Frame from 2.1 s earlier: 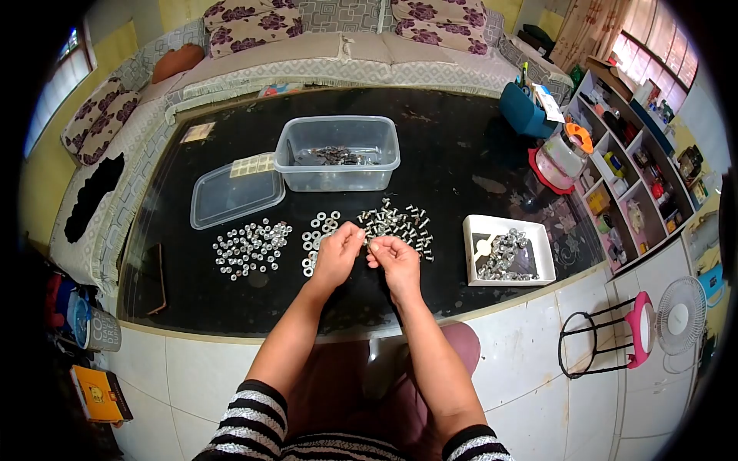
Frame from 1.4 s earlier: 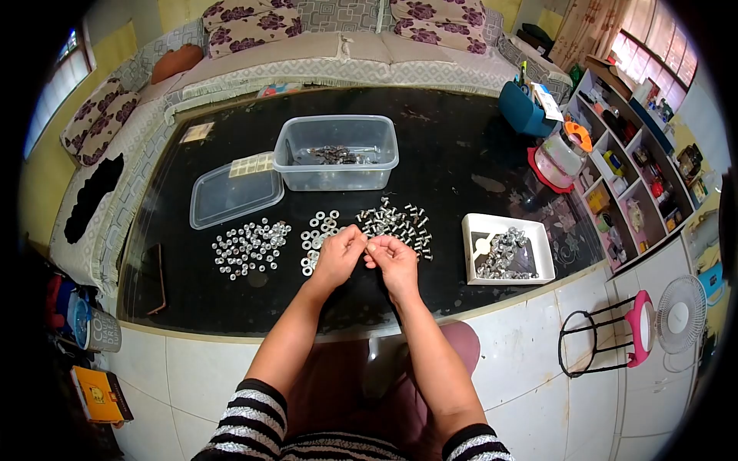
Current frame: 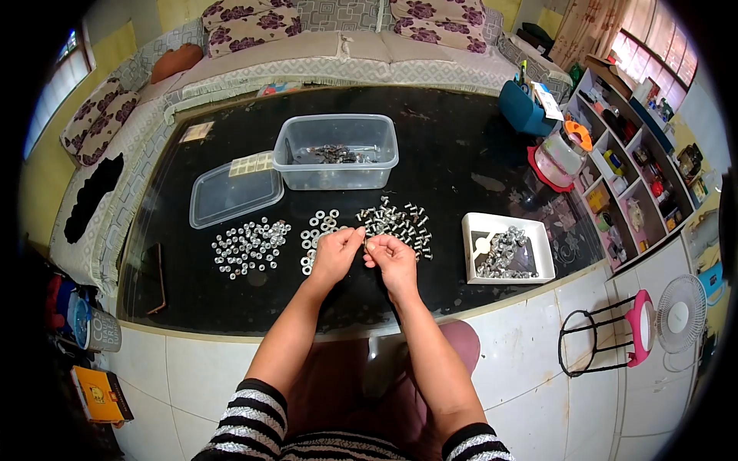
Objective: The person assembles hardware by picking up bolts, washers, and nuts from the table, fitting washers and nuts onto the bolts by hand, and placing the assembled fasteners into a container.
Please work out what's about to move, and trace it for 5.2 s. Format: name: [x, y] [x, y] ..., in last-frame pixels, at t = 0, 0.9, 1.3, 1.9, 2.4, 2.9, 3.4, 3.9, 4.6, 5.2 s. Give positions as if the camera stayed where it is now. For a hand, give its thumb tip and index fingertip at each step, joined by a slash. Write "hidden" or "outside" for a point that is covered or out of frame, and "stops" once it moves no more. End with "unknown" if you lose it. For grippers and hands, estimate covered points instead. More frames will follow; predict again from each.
small silver bolt: [366, 241] [360, 243] [354, 242] [350, 246] [349, 253] [397, 229] [432, 219] [429, 223] hidden hidden
small silver nut: [363, 239] [281, 231] [218, 232] hidden hidden hidden hidden hidden hidden hidden
flat silver washer: hidden [359, 242] [353, 241] [348, 246] [344, 252] [340, 219] hidden hidden hidden hidden
left hand: [361, 231]/[352, 247] [284, 237]/[279, 231] [219, 237]/[215, 232] [288, 257]/[286, 241] [348, 258]/[351, 246] [342, 227]/[341, 212] [372, 240]/[373, 231] [368, 239]/[370, 234] [369, 242]/[372, 238] [373, 245]/[374, 239]
right hand: [369, 243]/[367, 241] [363, 240]/[361, 240] [360, 241]/[358, 242] [355, 245]/[354, 242] [351, 251]/[350, 251] [399, 230]/[397, 231] [442, 220]/[444, 221] [436, 219]/[438, 222] [504, 240]/[506, 240] [481, 224]/[481, 225]

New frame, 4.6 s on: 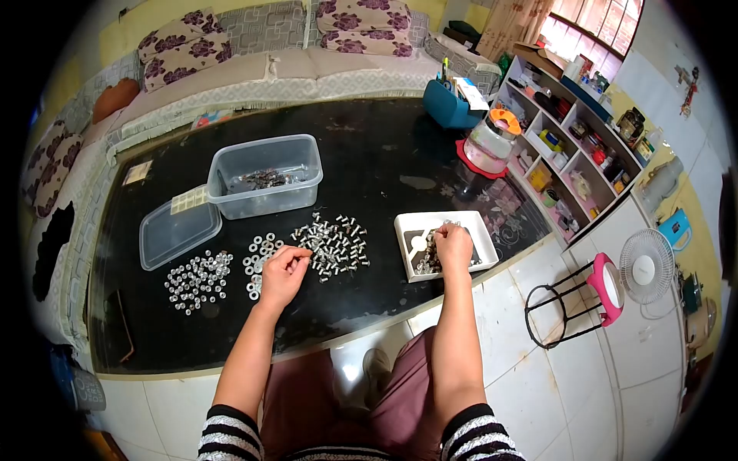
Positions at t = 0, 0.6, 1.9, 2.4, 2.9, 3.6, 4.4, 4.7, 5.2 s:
left hand: [305, 259]/[307, 255] [309, 261]/[309, 255] [299, 255]/[301, 249] [302, 261]/[302, 255] [295, 252]/[298, 263] [293, 253]/[295, 264] stops
right hand: [440, 234]/[442, 234] [409, 223]/[410, 225] [309, 253]/[310, 251] [313, 258]/[314, 255] [307, 259]/[308, 255] [304, 261]/[306, 257] stops

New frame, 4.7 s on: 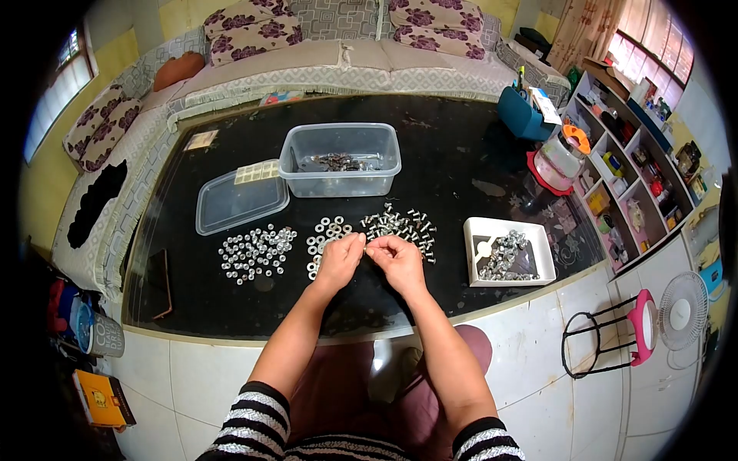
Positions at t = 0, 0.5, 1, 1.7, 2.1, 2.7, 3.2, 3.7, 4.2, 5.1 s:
small silver nut: [364, 245] [364, 245] [364, 245] [364, 246] [363, 245] hidden hidden [365, 244] [360, 234] [218, 258]
flat silver washer: hidden hidden hidden hidden hidden hidden hidden hidden [367, 244] [351, 246]
left hand: [362, 240]/[360, 249] [362, 243]/[358, 250] [361, 237]/[357, 250] [360, 240]/[355, 246] [360, 240]/[355, 248] [361, 238]/[356, 249] [365, 238]/[358, 250] [364, 240]/[360, 245] [358, 233]/[356, 238] [218, 263]/[213, 259]

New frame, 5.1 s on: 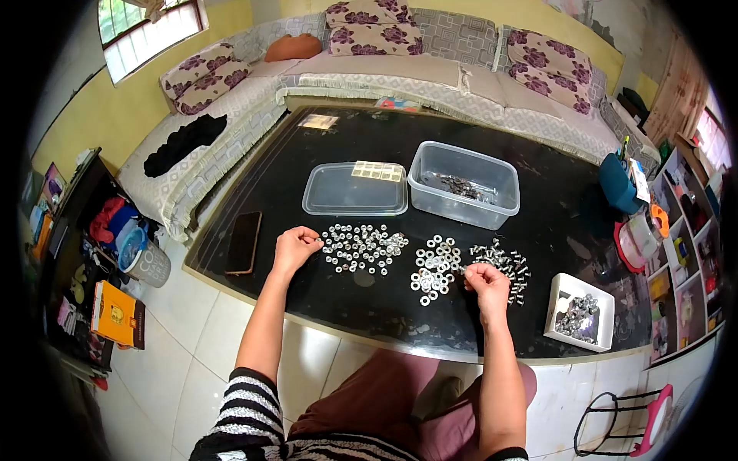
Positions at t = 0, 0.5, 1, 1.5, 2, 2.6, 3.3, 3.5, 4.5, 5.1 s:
small silver bolt: [464, 269] [460, 277] [487, 280] [523, 265] [523, 261] hidden hidden hidden hidden hidden
flat silver washer: [461, 269] [458, 277] [476, 276] hidden hidden hidden hidden hidden hidden hidden
small silver bolt: hidden hidden hidden hidden hidden hidden hidden hidden [503, 279] [487, 276]
left hand: [319, 245]/[314, 239] [440, 283]/[443, 264] [473, 280]/[475, 275] [468, 292]/[473, 281] [480, 268]/[485, 262] [484, 275]/[488, 271] [485, 281]/[489, 278] unknown
right hand: [467, 270]/[467, 270] [464, 278]/[464, 277] [491, 283]/[491, 282] [527, 268]/[527, 270] [528, 262]/[529, 264] [570, 278]/[571, 275] [580, 301]/[582, 302] [577, 297]/[580, 299] [506, 286]/[511, 276] [489, 277]/[497, 267]

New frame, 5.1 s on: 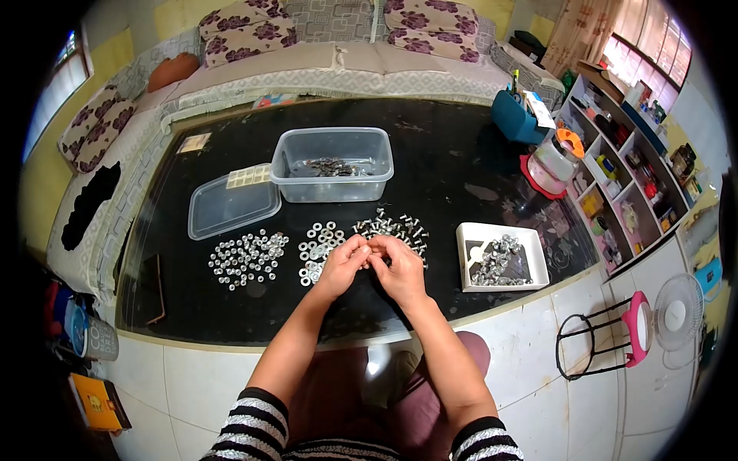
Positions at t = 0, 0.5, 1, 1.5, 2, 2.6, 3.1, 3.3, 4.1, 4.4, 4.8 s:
left hand: [368, 247]/[372, 252] [365, 244]/[368, 254] [361, 240]/[366, 256] [360, 238]/[363, 257] [362, 241]/[367, 258] [357, 236]/[361, 253] [362, 238]/[366, 258] stops

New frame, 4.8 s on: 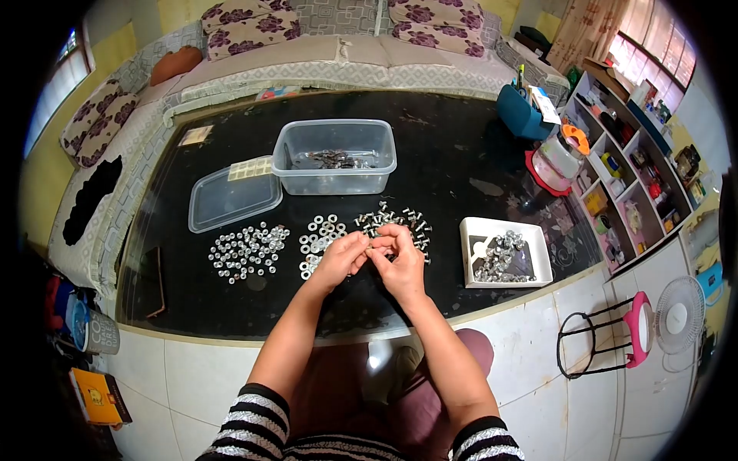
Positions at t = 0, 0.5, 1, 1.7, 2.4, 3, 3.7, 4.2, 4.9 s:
small silver bolt: [370, 247] [370, 247] [436, 227] [421, 227] [400, 229] [404, 231] hidden hidden hidden
small silver nut: [366, 246] [367, 246] [374, 240] [368, 238] [223, 254] [208, 258] hidden hidden hidden
left hand: [366, 235]/[367, 253] [364, 236]/[362, 256] [370, 240]/[376, 241] [365, 244]/[367, 239] [224, 262]/[224, 251] [210, 271]/[204, 256] [272, 258]/[270, 242] [411, 266]/[415, 256] [393, 246]/[393, 250]
right hand: [371, 249]/[382, 232] [373, 248]/[383, 231] [443, 225]/[444, 220] [429, 229]/[430, 224] [406, 231]/[405, 227] [412, 233]/[411, 229] [506, 251]/[508, 244] [491, 249]/[492, 245] [395, 248]/[404, 245]

